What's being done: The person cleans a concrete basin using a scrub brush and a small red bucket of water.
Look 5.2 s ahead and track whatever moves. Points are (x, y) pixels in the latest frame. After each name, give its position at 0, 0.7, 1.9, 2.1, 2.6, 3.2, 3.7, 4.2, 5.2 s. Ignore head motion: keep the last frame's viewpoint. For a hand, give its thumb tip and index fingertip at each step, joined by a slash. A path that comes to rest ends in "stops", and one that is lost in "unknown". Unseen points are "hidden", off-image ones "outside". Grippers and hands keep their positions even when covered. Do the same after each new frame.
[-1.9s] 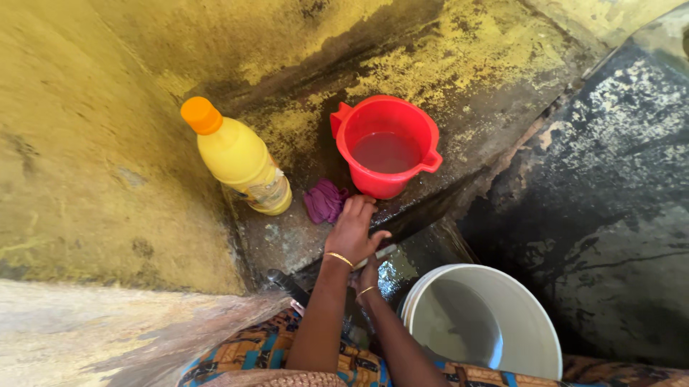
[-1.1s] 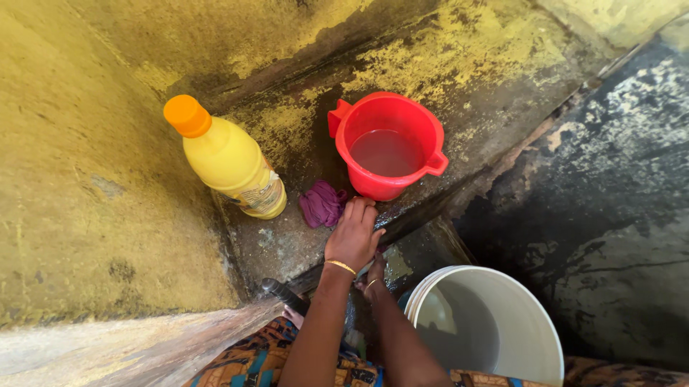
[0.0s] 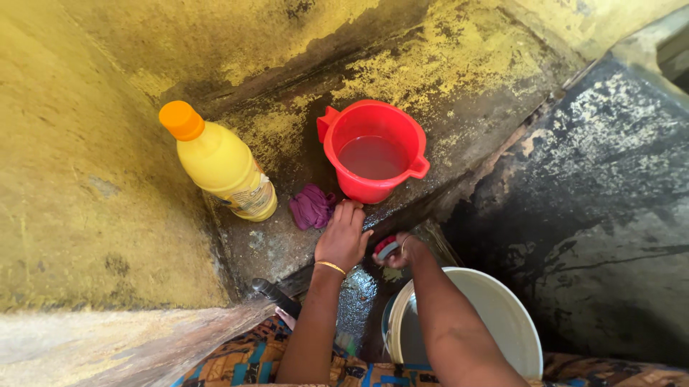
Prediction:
wooden scrub brush with red bristles: (388, 247) (421, 222) (396, 237) (360, 265) (418, 222) (346, 275) (409, 221) (382, 239) (468, 255)
left hand: (369, 234)/(361, 211) (369, 234)/(362, 212) (370, 233)/(362, 207) (369, 233)/(361, 210) (369, 235)/(362, 214) (369, 235)/(362, 215) (362, 235)/(361, 218) (361, 235)/(361, 220) (386, 193)/(385, 194)
right hand: (384, 234)/(372, 250) (423, 217)/(414, 217) (405, 221)/(397, 224) (367, 241)/(360, 247) (421, 209)/(411, 214) (341, 252)/(331, 255) (404, 219)/(422, 222) (395, 222)/(384, 228) (469, 266)/(475, 234)

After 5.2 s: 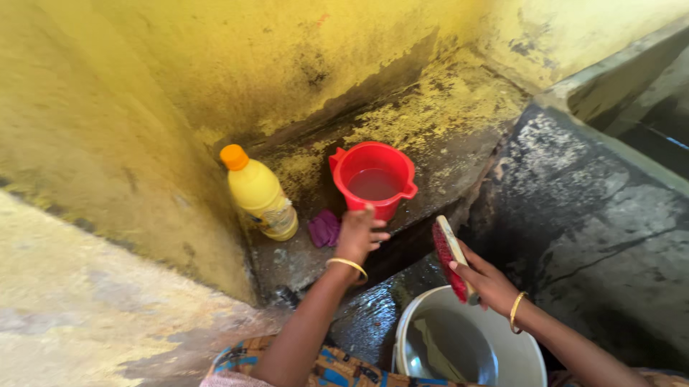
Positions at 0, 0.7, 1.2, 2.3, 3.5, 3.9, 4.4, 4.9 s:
small red plastic bucket with handle and spout: (374, 180) (357, 173) (336, 170) (359, 180) (381, 174) (389, 174) (395, 176) (400, 176)
wooden scrub brush with red bristles: (453, 258) (462, 243) (456, 249) (445, 228) (451, 222) stops
left hand: (377, 208)/(379, 211) (335, 179)/(326, 186) (316, 167)/(308, 166) (342, 173)/(334, 172) (376, 165)/(371, 164) (382, 167)/(378, 164) (396, 168)/(392, 162) (394, 166)/(390, 162)
right hand: (453, 266)/(459, 241) (463, 256)/(467, 229) (461, 264)/(465, 238) (451, 235)/(450, 221) (453, 228)/(465, 214) (457, 228)/(470, 217) (457, 223)/(473, 208) (459, 224)/(475, 211)

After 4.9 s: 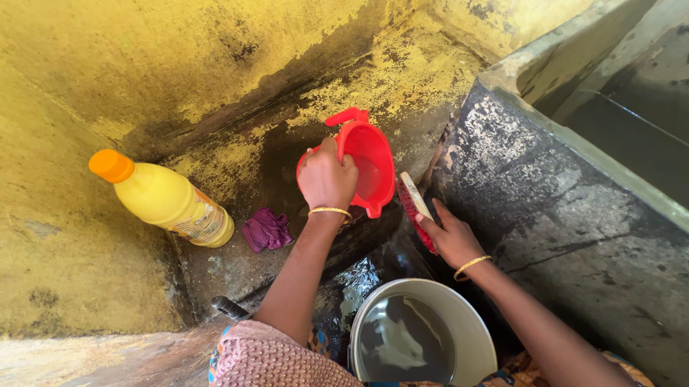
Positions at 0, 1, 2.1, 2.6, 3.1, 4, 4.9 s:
small red plastic bucket with handle and spout: (355, 164) (329, 172) (242, 210) (251, 208) (287, 185) (242, 158) (249, 165)
wooden scrub brush with red bristles: (418, 212) (419, 211) (407, 218) (393, 219) (381, 218) (381, 225) (337, 214)
left hand: (340, 156)/(336, 152) (311, 160)/(306, 158) (232, 199)/(223, 194) (246, 192)/(238, 188) (282, 176)/(278, 170) (243, 168)/(243, 170) (345, 232)/(322, 195)
right hand: (419, 217)/(438, 199) (421, 217)/(439, 200) (407, 225)/(422, 207) (391, 226)/(406, 201) (383, 235)/(397, 203) (381, 248)/(394, 209) (341, 231)/(336, 198)

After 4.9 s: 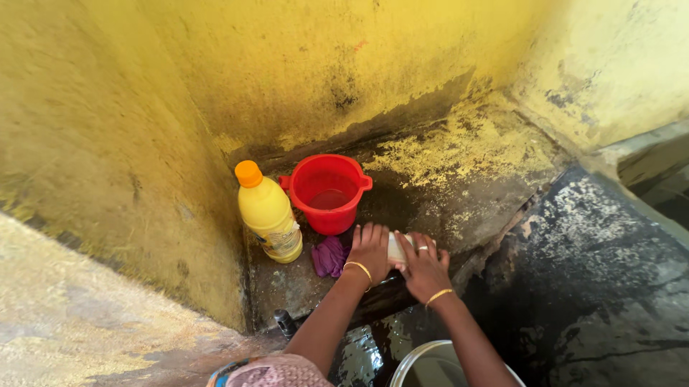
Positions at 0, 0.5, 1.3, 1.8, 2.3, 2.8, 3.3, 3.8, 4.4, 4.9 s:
wooden scrub brush with red bristles: (396, 248) (406, 206) (403, 231) (403, 226) (403, 189) (402, 175) (406, 225) (422, 237) (464, 220) (486, 215)
left hand: (400, 267)/(384, 228) (407, 217)/(392, 187) (398, 244)/(391, 210) (398, 244)/(390, 210) (398, 199)/(389, 172) (402, 188)/(389, 162) (405, 245)/(398, 206) (423, 253)/(417, 222) (452, 231)/(445, 208) (486, 216)/(480, 195)
right hand: (399, 265)/(399, 233) (412, 219)/(402, 193) (400, 245)/(400, 215) (409, 242)/(400, 212) (410, 204)/(396, 176) (401, 188)/(396, 160) (405, 243)/(407, 209) (429, 252)/(431, 223) (429, 189)/(462, 199) (449, 192)/(491, 189)

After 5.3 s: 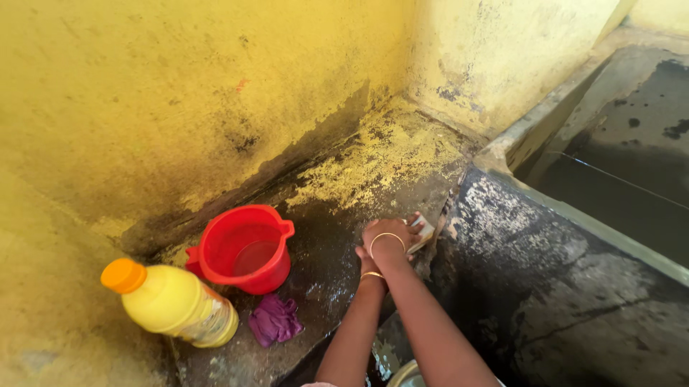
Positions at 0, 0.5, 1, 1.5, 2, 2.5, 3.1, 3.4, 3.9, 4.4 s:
wooden scrub brush with red bristles: (413, 232) (396, 246) (427, 217) (425, 220) (400, 244) (414, 227) (433, 191) (428, 197) (419, 210) (418, 198)
left hand: (399, 251)/(388, 230) (397, 279)/(384, 257) (421, 240)/(409, 219) (415, 234)/(403, 214) (407, 267)/(392, 237) (420, 249)/(410, 220) (430, 204)/(438, 196) (446, 203)/(442, 188) (422, 236)/(427, 213) (424, 219)/(423, 195)
right hand: (372, 227)/(399, 221) (356, 252)/(375, 251) (383, 217)/(415, 202) (385, 205)/(419, 195) (416, 177)/(423, 140) (458, 172)/(463, 148) (455, 174)/(451, 140) (455, 179)/(450, 146) (460, 167)/(457, 127) (458, 172)/(457, 136)

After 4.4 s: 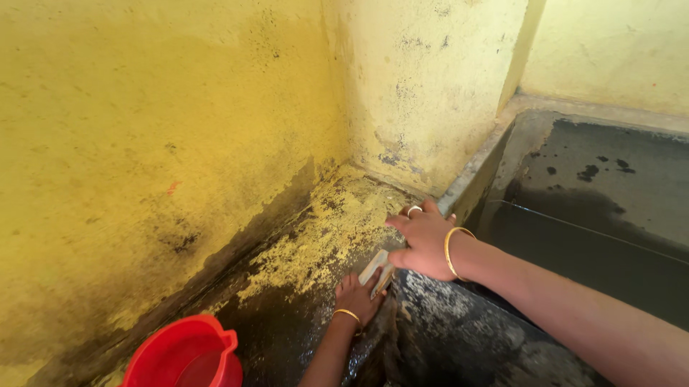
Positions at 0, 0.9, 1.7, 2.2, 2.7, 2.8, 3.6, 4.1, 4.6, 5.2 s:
small red plastic bucket with handle and spout: (185, 356) (185, 356) (185, 356) (185, 356) (185, 356) (185, 356) (185, 356) (228, 303) (267, 233) (337, 327)
wooden scrub brush with red bristles: (376, 273) (409, 250) (342, 309) (368, 283) (369, 273) (372, 287) (329, 352) stops
left hand: (386, 293)/(382, 267) (414, 274)/(418, 253) (323, 326)/(312, 306) (376, 300)/(369, 274) (378, 289)/(369, 266) (381, 308)/(372, 281) (314, 372)/(290, 341) (270, 324)/(268, 328) (281, 268)/(289, 265) (371, 381)/(368, 365)
right hand: (395, 260)/(391, 221) (401, 266)/(393, 223) (393, 251)/(390, 211) (391, 251)/(389, 214) (394, 247)/(389, 208) (393, 245)/(388, 207) (403, 248)/(404, 247) (391, 225)/(387, 203) stops

